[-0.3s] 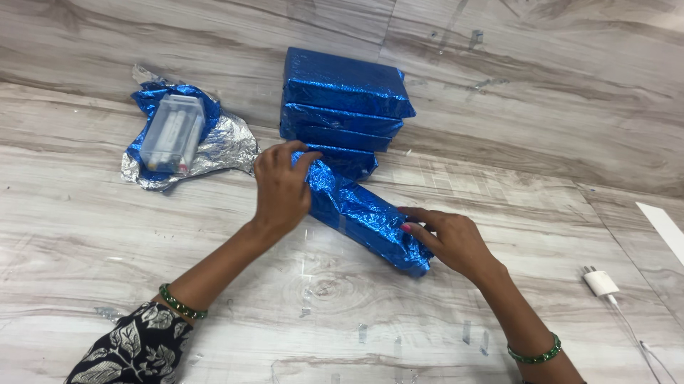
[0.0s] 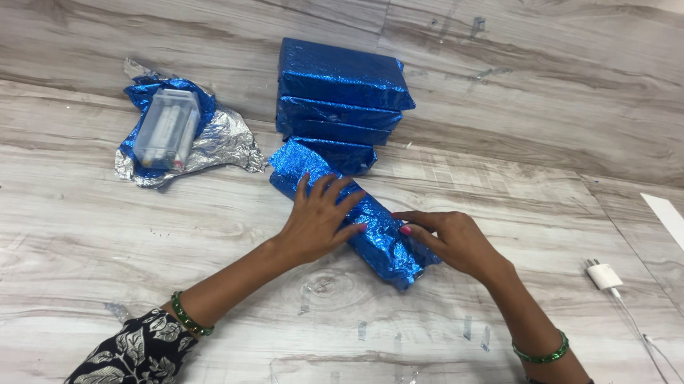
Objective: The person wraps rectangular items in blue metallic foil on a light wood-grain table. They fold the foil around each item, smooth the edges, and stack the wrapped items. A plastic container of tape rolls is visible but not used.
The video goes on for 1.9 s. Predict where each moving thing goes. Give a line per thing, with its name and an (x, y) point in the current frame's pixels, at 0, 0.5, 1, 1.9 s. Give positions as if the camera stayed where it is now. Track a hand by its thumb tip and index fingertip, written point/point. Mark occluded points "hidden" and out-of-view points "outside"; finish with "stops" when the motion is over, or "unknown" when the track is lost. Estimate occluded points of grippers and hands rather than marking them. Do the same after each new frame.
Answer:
long blue foil-wrapped box: (351, 215) (348, 216) (343, 205) (373, 233)
left hand: (362, 226)/(360, 193) (357, 250)/(356, 196) (295, 201)/(318, 169) (364, 263)/(372, 200)
right hand: (407, 231)/(398, 219) (398, 239)/(400, 200) (364, 268)/(378, 203) (431, 255)/(409, 221)

